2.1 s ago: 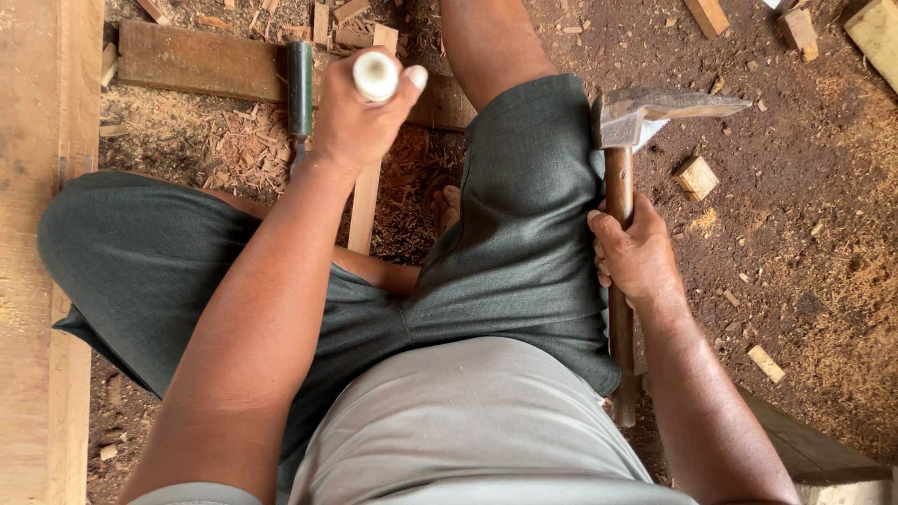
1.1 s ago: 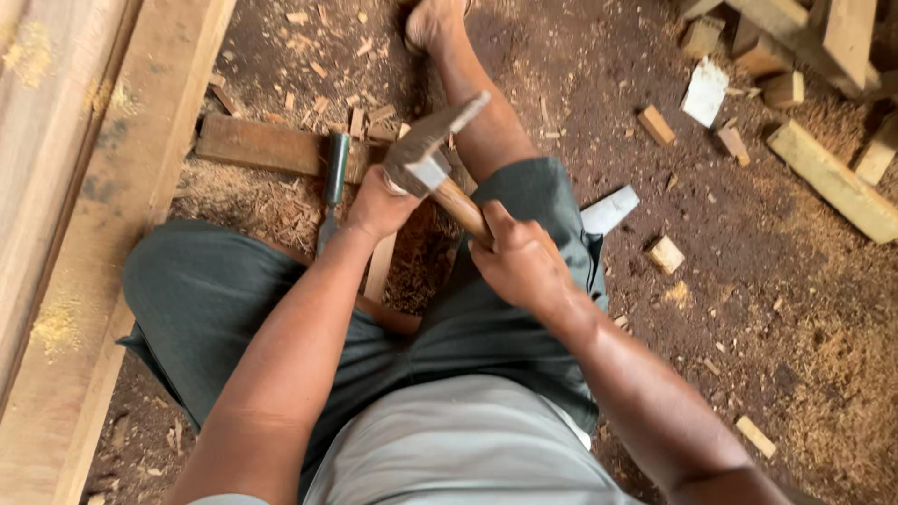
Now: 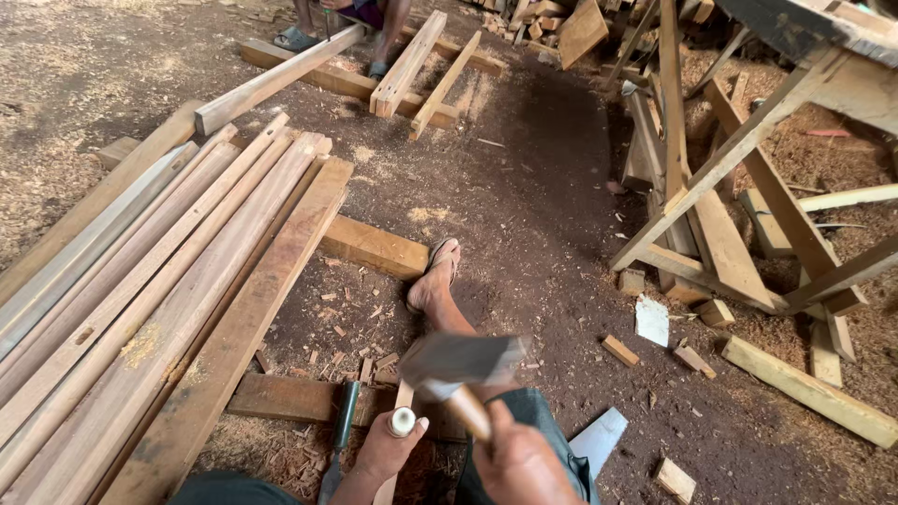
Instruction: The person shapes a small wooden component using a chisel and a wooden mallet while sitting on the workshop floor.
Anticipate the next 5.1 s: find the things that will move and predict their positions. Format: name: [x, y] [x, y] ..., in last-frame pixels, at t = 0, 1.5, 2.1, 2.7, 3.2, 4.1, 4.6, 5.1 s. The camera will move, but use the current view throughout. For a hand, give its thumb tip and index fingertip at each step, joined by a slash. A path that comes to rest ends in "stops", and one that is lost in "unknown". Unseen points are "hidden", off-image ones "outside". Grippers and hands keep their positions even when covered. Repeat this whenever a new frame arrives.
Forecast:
white-handled chisel: [401, 424] [374, 375] [372, 381] [382, 375] [382, 382] [381, 377] [400, 381] [405, 383]
adze hammer with wooden handle: [464, 403] [550, 447] [557, 457] [555, 452] stops
left hand: [425, 424]/[419, 431] [400, 364]/[385, 370] [401, 367]/[392, 385] [411, 366]/[400, 381] [411, 370]/[399, 387] [410, 367]/[403, 379] [427, 378]/[416, 384] [428, 380]/[419, 386]
right hand: [480, 436]/[486, 411] [545, 483]/[561, 462] [550, 490]/[566, 483] [548, 483]/[566, 476] [549, 483]/[567, 478] [547, 482]/[567, 478] [547, 481]/[567, 478] [547, 484]/[560, 474]

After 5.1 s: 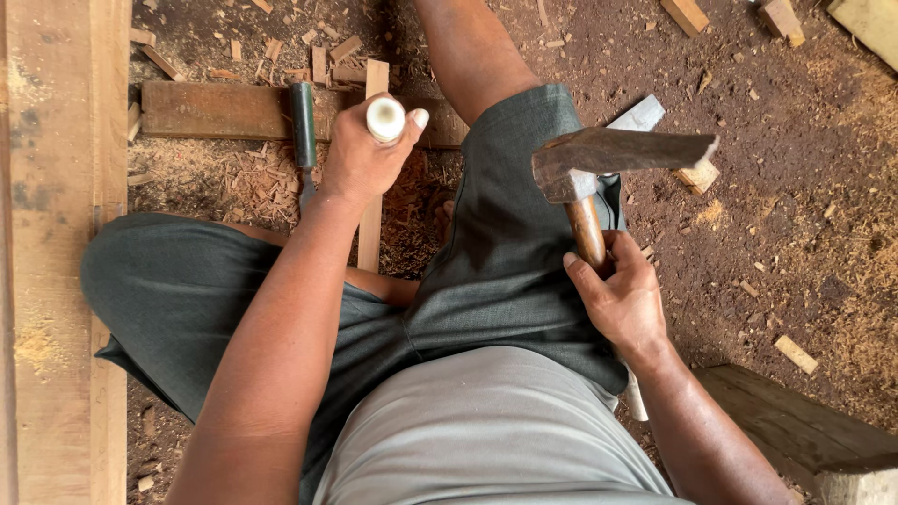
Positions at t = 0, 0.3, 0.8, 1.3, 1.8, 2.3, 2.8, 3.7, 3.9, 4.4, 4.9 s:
white-handled chisel: [384, 123] [370, 124] [371, 122] [393, 168] [391, 170] [382, 179] [415, 168] [333, 87] [358, 89] [357, 88] [372, 91]
adze hammer with wooden handle: [584, 220] [699, 184] [445, 136] [450, 171] [661, 114] [429, 233] [639, 256] [601, 202] stops
left hand: [419, 120]/[406, 127] [411, 117]/[392, 130] [408, 127]/[402, 120] [423, 172]/[413, 166] [427, 171]/[412, 181] [415, 190]/[416, 181] [441, 167]/[427, 182] [376, 71]/[367, 93] [399, 71]/[380, 101] [403, 68]/[387, 101] [412, 72]/[396, 102]
right hand: [569, 261]/[588, 247] [632, 228]/[656, 208] [464, 198]/[493, 181] [484, 227]/[488, 197] [580, 206]/[613, 166] [395, 102]/[412, 62] [486, 102]/[519, 64] [585, 247]/[612, 236] [586, 244]/[612, 230] stops

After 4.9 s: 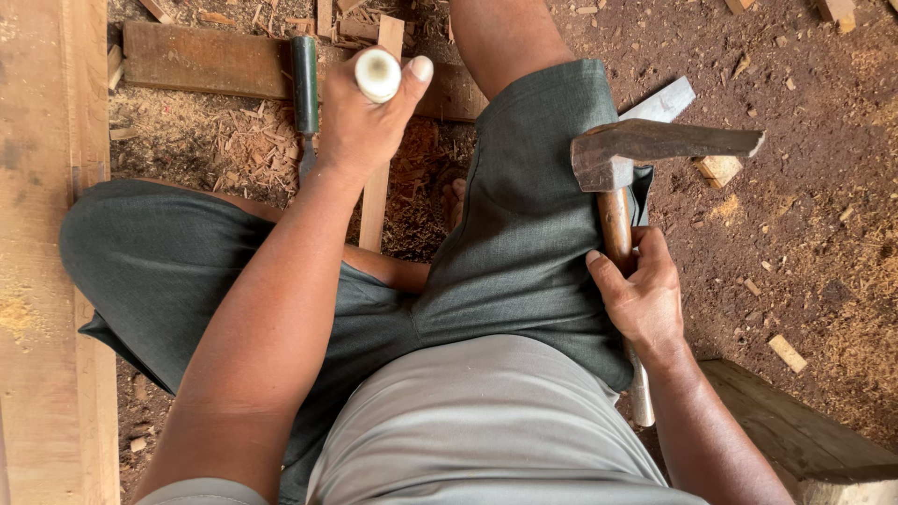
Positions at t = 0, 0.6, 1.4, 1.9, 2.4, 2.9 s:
white-handled chisel: [376, 81] [354, 70] [378, 73] [379, 71] [378, 77] [388, 141]
adze hammer with wooden handle: [615, 213] [614, 214] [607, 211] [528, 89] [550, 34] [454, 171]
left hand: [423, 63]/[402, 93] [401, 51]/[386, 85] [424, 61]/[405, 88] [427, 68]/[404, 81] [424, 72]/[403, 92] [423, 147]/[420, 132]
right hand: [593, 257]/[622, 245] [594, 257]/[620, 244] [588, 258]/[612, 242] [528, 181]/[580, 149] [534, 178]/[593, 126] [480, 241]/[491, 206]

